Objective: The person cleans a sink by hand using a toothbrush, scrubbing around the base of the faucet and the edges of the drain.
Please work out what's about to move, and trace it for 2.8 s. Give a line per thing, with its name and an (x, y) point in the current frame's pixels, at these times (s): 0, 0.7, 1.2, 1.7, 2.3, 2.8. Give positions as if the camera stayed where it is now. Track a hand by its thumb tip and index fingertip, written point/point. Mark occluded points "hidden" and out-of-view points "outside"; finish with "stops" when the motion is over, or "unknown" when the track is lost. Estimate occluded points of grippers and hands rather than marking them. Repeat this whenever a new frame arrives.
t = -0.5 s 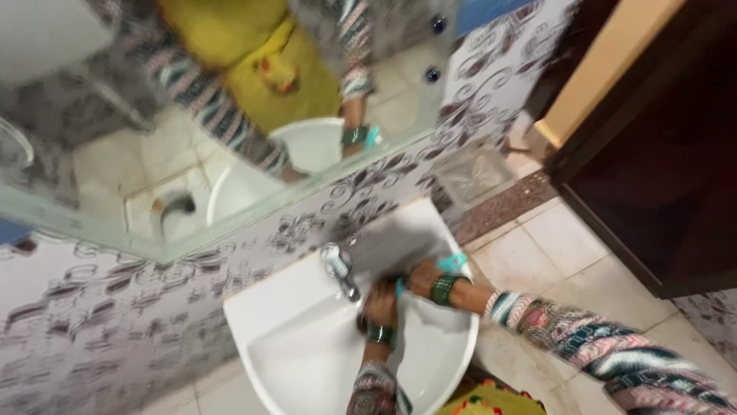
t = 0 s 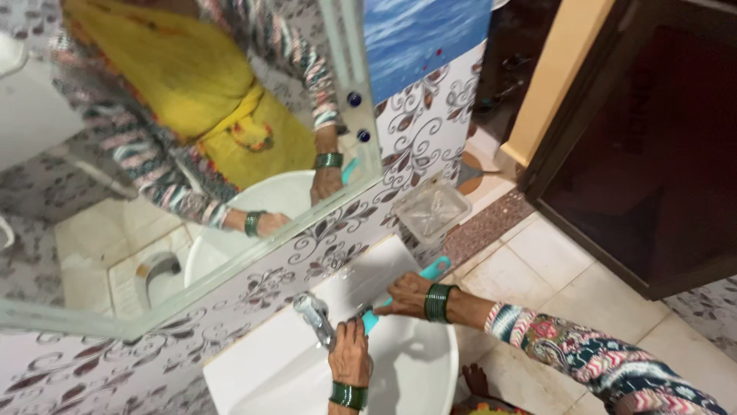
turquoise scrub brush: (401, 295) (407, 278) (412, 274) (417, 273) (457, 262) (450, 246)
left hand: (365, 340)/(359, 319) (352, 307)/(348, 292) (355, 281)/(351, 269) (364, 274)/(367, 260) (402, 258)/(403, 254) (398, 255)/(398, 248)
right hand: (393, 309)/(378, 310) (397, 289)/(365, 288) (398, 277)/(367, 272) (407, 276)/(378, 265) (452, 258)/(419, 249) (436, 247)/(409, 230)

